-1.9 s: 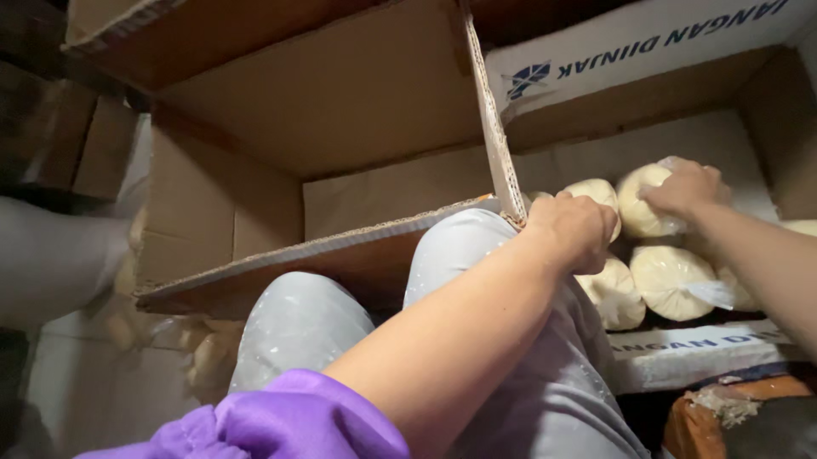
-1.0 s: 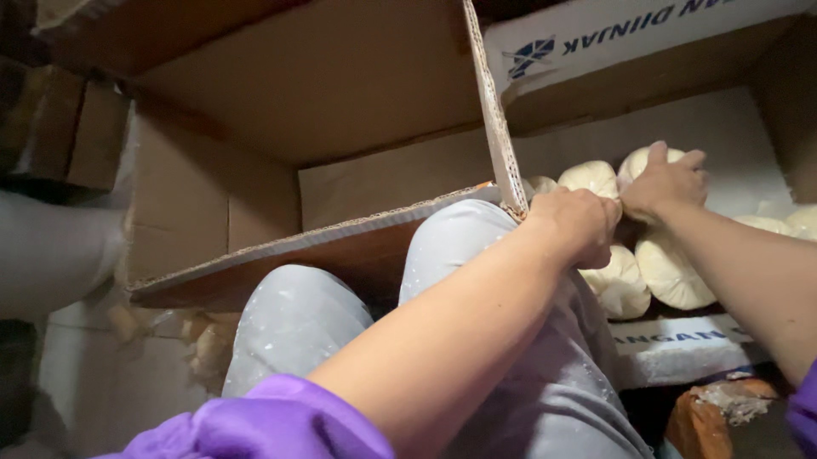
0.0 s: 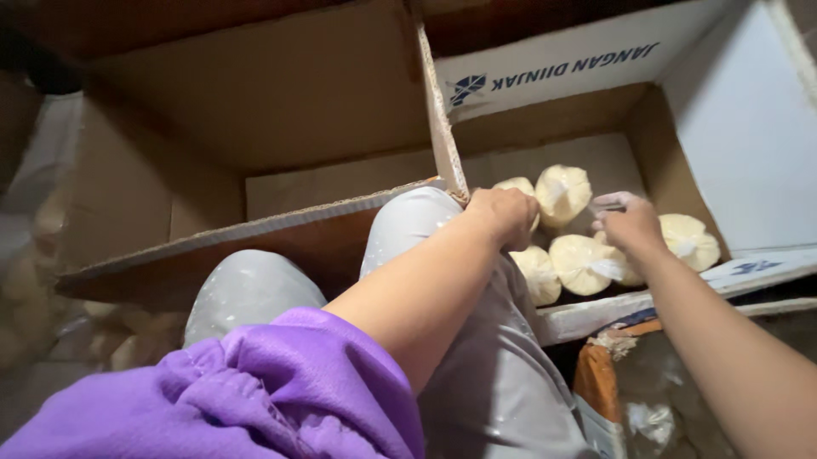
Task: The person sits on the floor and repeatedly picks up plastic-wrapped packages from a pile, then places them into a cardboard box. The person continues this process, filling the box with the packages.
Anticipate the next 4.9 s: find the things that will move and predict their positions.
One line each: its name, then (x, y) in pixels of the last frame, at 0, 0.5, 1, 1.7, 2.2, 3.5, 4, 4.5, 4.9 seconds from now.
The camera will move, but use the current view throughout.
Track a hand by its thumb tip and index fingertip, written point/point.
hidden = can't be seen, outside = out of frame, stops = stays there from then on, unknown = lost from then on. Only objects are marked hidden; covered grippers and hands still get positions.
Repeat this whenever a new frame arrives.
left hand: (514, 236)/(523, 226) (527, 234)/(536, 226) (544, 248)/(552, 243) (551, 258)/(559, 254) (547, 259)/(554, 255) (310, 329)/(313, 306) (122, 372)/(123, 355) (152, 414)/(150, 403) (212, 421)/(211, 418)
right hand: (601, 216)/(594, 204) (612, 238)/(612, 228) (649, 268)/(646, 252) (615, 294)/(615, 274) (604, 293)/(603, 272) (437, 218)/(446, 190) (280, 236)/(286, 205) (119, 311)/(123, 289) (84, 386)/(84, 362)

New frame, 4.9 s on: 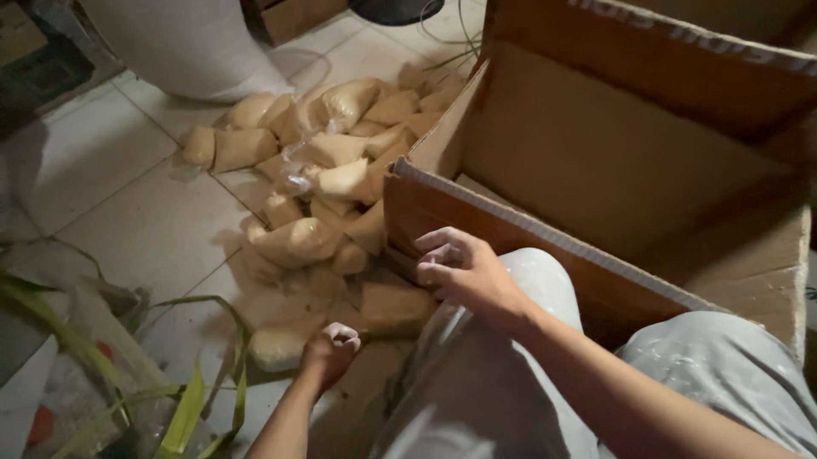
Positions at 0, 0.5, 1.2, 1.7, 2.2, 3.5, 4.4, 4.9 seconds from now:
plastic bag of pale yellow powder: (282, 347) (282, 347) (282, 347) (282, 347) (276, 353) (397, 280) (728, 362) (780, 397)
left hand: (357, 341)/(352, 336) (349, 350)/(345, 350) (333, 342)/(330, 334) (319, 322)/(320, 320) (314, 359)/(311, 355) (379, 266)/(371, 267) (613, 92)/(592, 147) (695, 131)/(660, 178)
right hand: (424, 270)/(419, 248) (387, 290)/(383, 278) (390, 278)/(386, 272) (394, 280)/(389, 271) (391, 288)/(386, 276) (409, 319)/(413, 263) (769, 373)/(600, 321) (800, 387)/(667, 332)

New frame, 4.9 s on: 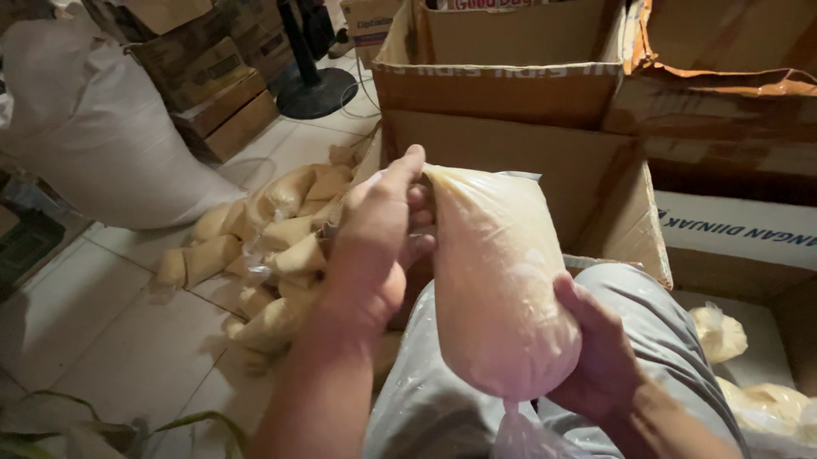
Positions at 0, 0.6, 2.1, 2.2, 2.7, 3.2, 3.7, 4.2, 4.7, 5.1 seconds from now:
plastic bag of pale yellow powder: (500, 280) (541, 252) (658, 285) (664, 289) (716, 305) (782, 319) outside outside outside outside
left hand: (413, 152)/(418, 182) (589, 266)/(448, 184) (606, 219)/(618, 247) (608, 224)/(615, 249) (607, 226)/(651, 251) (645, 232)/(691, 253) (738, 261)/(755, 280) outside outside outside
right hand: (564, 278)/(502, 277) (594, 240)/(551, 254) (682, 273)/(621, 292) (691, 270)/(624, 285) (749, 292)/(687, 289) (760, 380)/(729, 311) outside/(769, 379) outside outside outside

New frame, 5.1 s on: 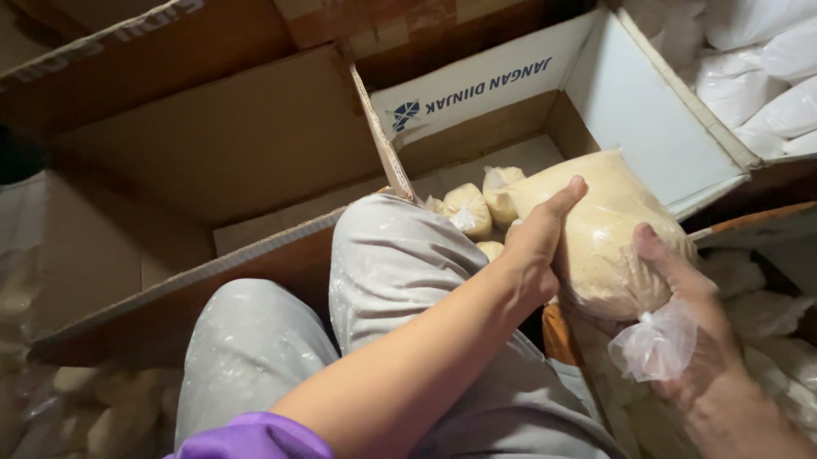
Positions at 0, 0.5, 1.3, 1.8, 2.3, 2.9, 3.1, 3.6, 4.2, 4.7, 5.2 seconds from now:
plastic bag of pale yellow powder: (605, 235) (581, 195) (464, 122) (434, 160) (432, 180) (416, 172) stops
left hand: (582, 181)/(594, 199) (569, 153)/(578, 175) (476, 135)/(492, 152) (446, 161)/(465, 185) (450, 163)/(459, 185) (460, 172)/(453, 208) (463, 169)/(454, 208) (457, 162)/(455, 195) (469, 164)/(476, 187) (493, 200)/(495, 205) (507, 187)/(515, 210)
right hand: (645, 235)/(618, 230) (626, 199)/(599, 190) (480, 119)/(485, 113) (432, 156)/(448, 154) (426, 177)/(433, 171) (418, 188)/(423, 173) (416, 193)/(420, 186) (445, 190)/(447, 183) (511, 188)/(513, 180) (574, 206)/(573, 194) (580, 224)/(572, 221)

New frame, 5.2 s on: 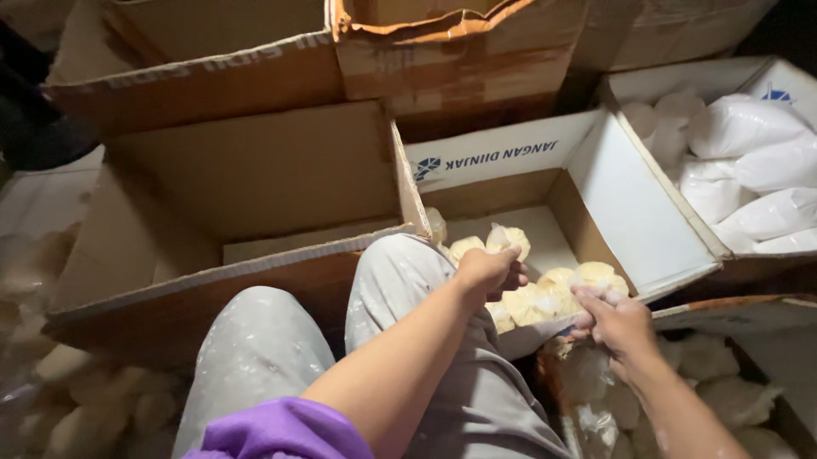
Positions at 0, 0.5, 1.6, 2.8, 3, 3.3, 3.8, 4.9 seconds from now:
left hand: (517, 249)/(523, 271) (530, 249)/(530, 277) (294, 270)/(307, 278) (127, 357)/(146, 362) (112, 367)/(132, 370) (98, 379)/(120, 380) (86, 398)/(107, 400) (154, 405)/(147, 412)
right hand: (580, 292)/(572, 289) (573, 287)/(573, 317) (388, 229)/(402, 206) (273, 291)/(280, 266) (262, 294)/(268, 270) (239, 302)/(245, 280) (197, 325)/(200, 301) (126, 389)/(135, 375)

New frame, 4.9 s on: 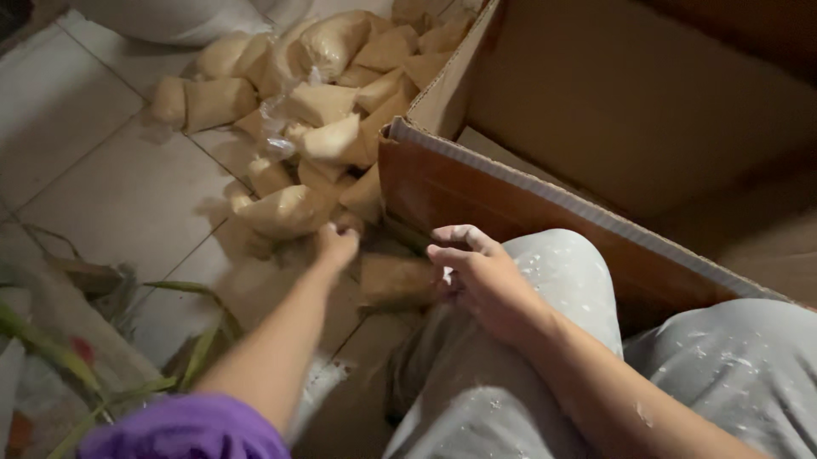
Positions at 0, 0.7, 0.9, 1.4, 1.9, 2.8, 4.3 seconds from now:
plastic bag of pale yellow powder: (283, 210) (284, 198) (281, 204) (278, 211) (268, 225) (463, 336) hidden
left hand: (353, 228)/(341, 226) (307, 223)/(297, 212) (303, 224)/(297, 218) (313, 227)/(311, 226) (281, 225)/(282, 224) (463, 262)/(457, 255) outside
right hand: (434, 251)/(435, 237) (431, 234)/(432, 224) (432, 234)/(432, 225) (430, 240)/(430, 231) (432, 251)/(434, 240) (451, 206)/(385, 238) outside/(812, 455)

